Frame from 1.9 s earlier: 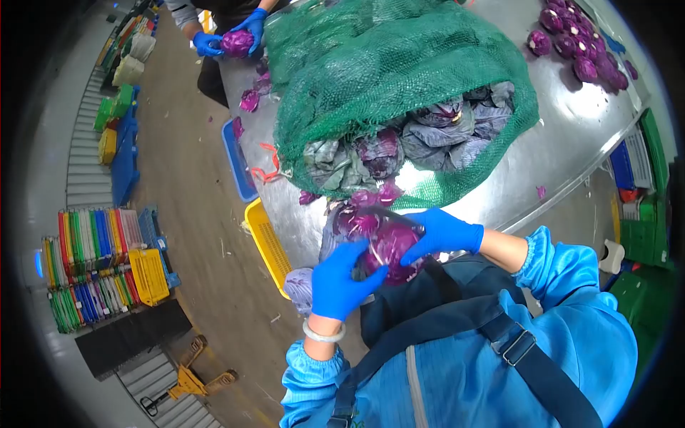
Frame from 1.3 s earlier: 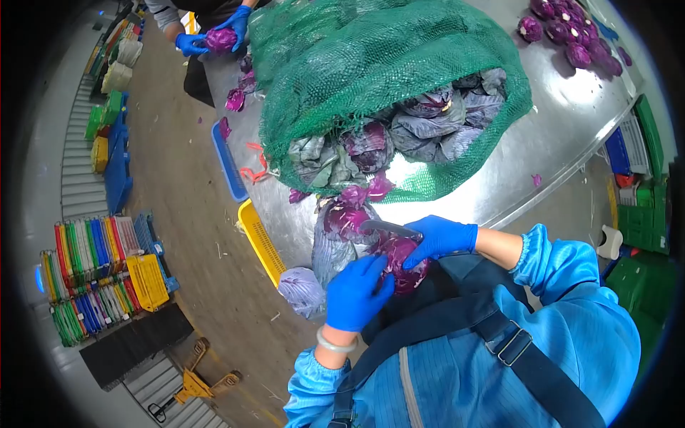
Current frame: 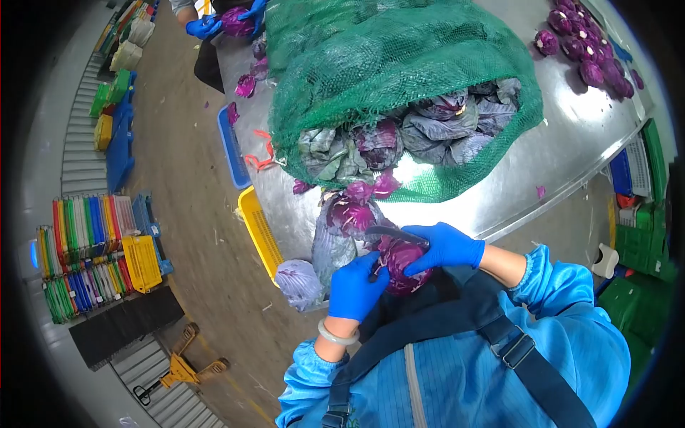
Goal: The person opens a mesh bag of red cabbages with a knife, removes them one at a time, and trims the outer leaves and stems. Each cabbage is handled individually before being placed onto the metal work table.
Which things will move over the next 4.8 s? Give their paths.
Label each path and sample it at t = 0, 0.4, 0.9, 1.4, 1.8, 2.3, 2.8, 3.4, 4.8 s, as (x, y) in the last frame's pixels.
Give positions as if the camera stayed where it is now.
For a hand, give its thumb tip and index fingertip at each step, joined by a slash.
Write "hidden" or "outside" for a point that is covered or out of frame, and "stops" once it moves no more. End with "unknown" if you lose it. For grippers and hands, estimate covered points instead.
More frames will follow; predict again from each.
curved knife with wooden handle: (402, 235) (403, 235) (403, 239) (426, 204) (445, 210) (451, 206) (458, 208) (458, 212) (476, 185)
red cabbage: (402, 263) (398, 263) (399, 265) (402, 227) (418, 224) (421, 218) (426, 219) (429, 223) (473, 226)
left hand: (385, 271)/(379, 254) (363, 259)/(360, 248) (374, 258)/(372, 249) (384, 241)/(370, 217) (329, 226)/(307, 201) (417, 246)/(400, 200) (411, 242)/(412, 212) (412, 244)/(416, 227) (444, 247)/(444, 214)
right hand: (408, 273)/(400, 230) (407, 270)/(398, 232) (410, 278)/(399, 234) (416, 246)/(415, 195) (443, 206)/(421, 210) (446, 206)/(426, 215) (449, 205)/(437, 222) (448, 209)/(437, 222) (463, 244)/(450, 216)

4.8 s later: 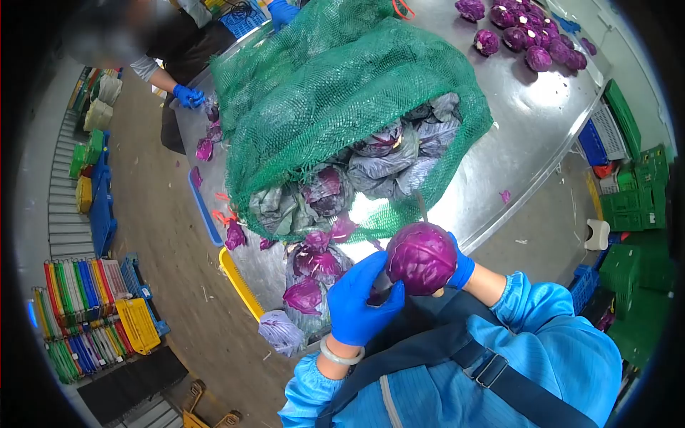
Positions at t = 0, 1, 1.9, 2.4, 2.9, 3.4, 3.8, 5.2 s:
curved knife with wooden handle: (424, 214) (522, 200) (423, 133) (324, 264) (328, 273) (325, 269) (327, 257) (313, 256)
red cabbage: (421, 258) (515, 170) (535, 86) stops
red cabbage: (380, 143) (380, 143) (383, 149) (309, 286) (310, 280) (309, 274) (309, 267) (308, 307)
pile of loose cabbage leaves: (312, 280) (288, 285) hidden hidden hidden hidden hidden hidden
left hand: (394, 284)/(384, 255) (327, 299)/(321, 277) (365, 153)/(334, 132) (327, 298)/(279, 287) (327, 290)/(283, 276) (325, 282)/(282, 270) (325, 271)/(284, 261) (313, 320)/(284, 300)
right hand: (420, 274)/(403, 250) (530, 169)/(514, 170) (409, 159)/(408, 122) (334, 275)/(309, 258) (350, 286)/(339, 274) (347, 278)/(337, 267) (342, 263)/(340, 258) (322, 269)/(313, 261)

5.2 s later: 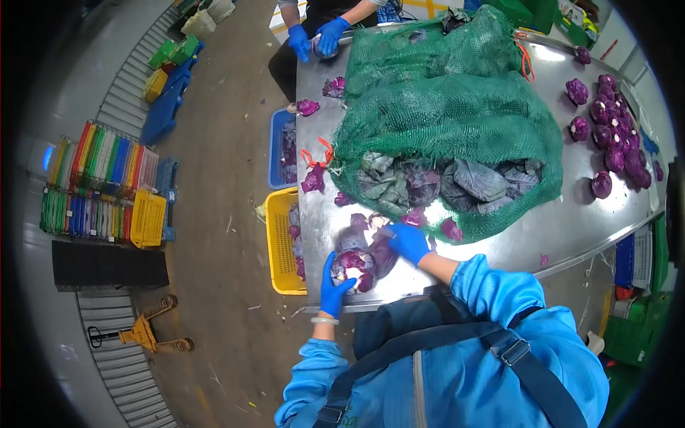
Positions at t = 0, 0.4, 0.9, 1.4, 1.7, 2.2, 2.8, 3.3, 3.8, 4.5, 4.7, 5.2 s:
curved knife with wooden handle: (383, 228) (367, 231) (364, 223) (356, 233) (356, 229) (373, 229) (384, 218) (369, 238) (369, 243) (373, 253) (375, 254) (383, 221)
red cabbage: (353, 270) (356, 255) (360, 255) (356, 254) (360, 250) (360, 266) (369, 257) (366, 265) (367, 269) (369, 279) (374, 278) (376, 269)
left hand: (356, 281)/(335, 254) (364, 269)/(330, 251) (377, 266)/(340, 249) (372, 264)/(336, 243) (378, 264)/(342, 242) (367, 287)/(339, 255) (381, 266)/(351, 238) (355, 276)/(349, 248) (348, 260)/(349, 243) (365, 274)/(352, 261) (371, 275)/(355, 259) (359, 269)/(358, 240)
right hand: (385, 242)/(380, 232) (363, 265)/(371, 235) (369, 228)/(369, 221) (365, 247)/(361, 232) (368, 238)/(366, 231) (377, 240)/(379, 226) (390, 230)/(390, 220) (371, 264)/(367, 242) (373, 273)/(367, 248) (379, 270)/(383, 256) (379, 262)/(381, 253) (384, 241)/(389, 231)

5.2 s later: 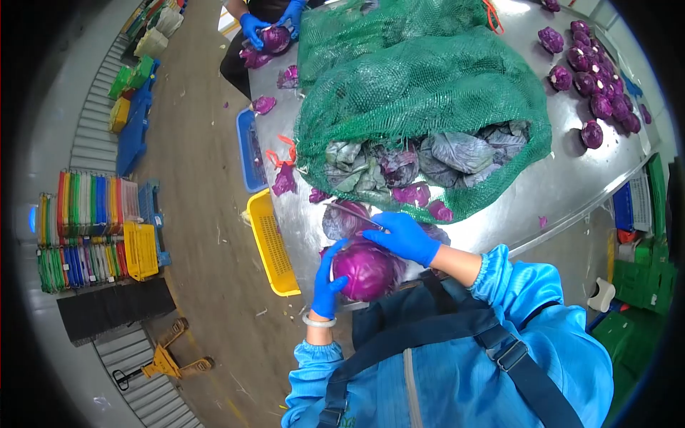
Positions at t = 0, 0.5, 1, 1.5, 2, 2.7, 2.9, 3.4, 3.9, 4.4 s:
curved knife with wooden handle: (361, 217) (400, 213) (409, 232) (423, 227) (441, 217) (433, 220) (434, 220) (430, 227) (434, 224) (433, 222)
red cabbage: (363, 271) (383, 248) (399, 266) (402, 262) (414, 242) (413, 246) (411, 247) (413, 253) (411, 246) (412, 246)
left hand: (344, 276)/(338, 241) (364, 256)/(351, 236) (391, 269)/(383, 248) (336, 245)/(331, 223) (411, 274)/(390, 218) (405, 269)/(406, 246) (394, 269)/(404, 247) (399, 267)/(404, 250) (393, 259)/(402, 242) (401, 262)/(399, 246)
right hand: (365, 239)/(369, 227) (395, 242)/(392, 233) (406, 255)/(411, 256) (420, 238)/(413, 246) (434, 225)/(415, 228) (434, 222)/(410, 228) (434, 225)/(413, 231) (430, 228)/(412, 243) (432, 225)/(413, 233) (431, 226)/(416, 240)

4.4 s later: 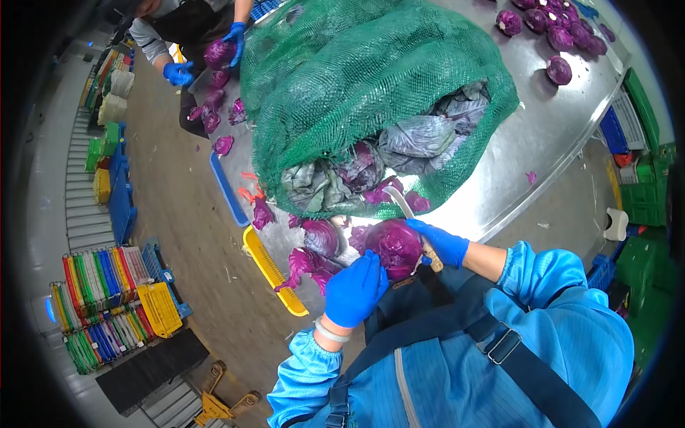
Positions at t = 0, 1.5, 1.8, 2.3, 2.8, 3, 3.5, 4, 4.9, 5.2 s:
curved knife with wooden handle: (410, 216) (417, 145) (409, 165) (341, 264) (349, 265) (352, 261) (357, 247) (390, 236) (308, 258) (308, 260)
red cabbage: (392, 249) (556, 74) stops
red cabbage: (360, 168) (360, 164) (359, 173) (337, 264) (338, 283) (336, 275) (339, 264) (331, 291) (330, 268) (333, 271)
left hand: (380, 271)/(374, 256) (377, 171)/(357, 135) (379, 183)/(347, 150) (365, 273)/(326, 249) (360, 290)/(313, 279) (356, 280)/(313, 272) (359, 269)/(315, 261) (337, 297)/(308, 289) (331, 270)/(307, 255) (333, 275)/(308, 260)
right hand: (409, 221)/(398, 239) (401, 167)/(395, 166) (398, 184)/(393, 173) (355, 262)/(346, 251) (380, 273)/(363, 262) (380, 275)/(364, 262) (368, 256)/(367, 253) (399, 249)/(398, 243) (326, 259)/(315, 251) (323, 262)/(313, 255)

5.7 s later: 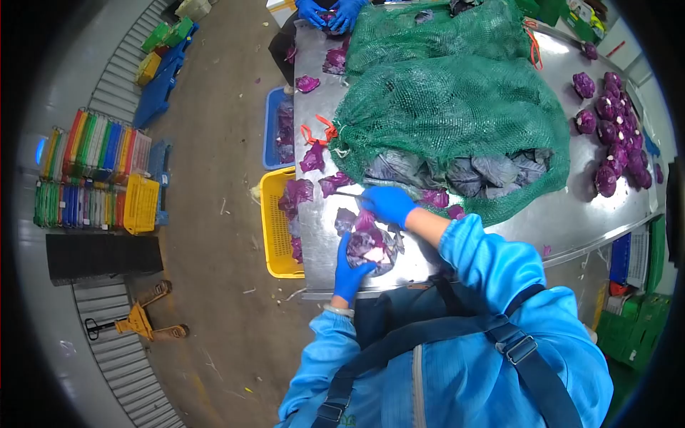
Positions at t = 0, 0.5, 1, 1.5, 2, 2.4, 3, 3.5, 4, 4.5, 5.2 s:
curved knife with wooden handle: (353, 196) (377, 228) (370, 225) (377, 198) (389, 200) (374, 203) (378, 220) (379, 221) (390, 227) (381, 222) (405, 215)
red cabbage: (370, 249) (365, 250) (377, 244) (363, 248) (378, 250) (370, 248) (371, 247) (381, 246) (387, 256) (391, 261) (378, 265)
left hand: (375, 265)/(349, 233) (366, 265)/(339, 249) (391, 252)/(355, 228) (378, 262)/(340, 241) (387, 262)/(359, 232) (368, 263)/(347, 235) (330, 239)/(315, 231) (367, 261)/(356, 238) (342, 247)/(347, 233) (376, 252)/(367, 244) (371, 279)/(354, 244)
right hand: (364, 205)/(366, 202) (376, 250)/(380, 225) (390, 236)/(382, 223) (384, 208)/(384, 194) (393, 216)/(394, 210) (383, 226)/(382, 203) (387, 234)/(393, 228) (373, 244)/(382, 210) (392, 261)/(395, 224) (380, 247)/(391, 230) (408, 224)/(411, 218)

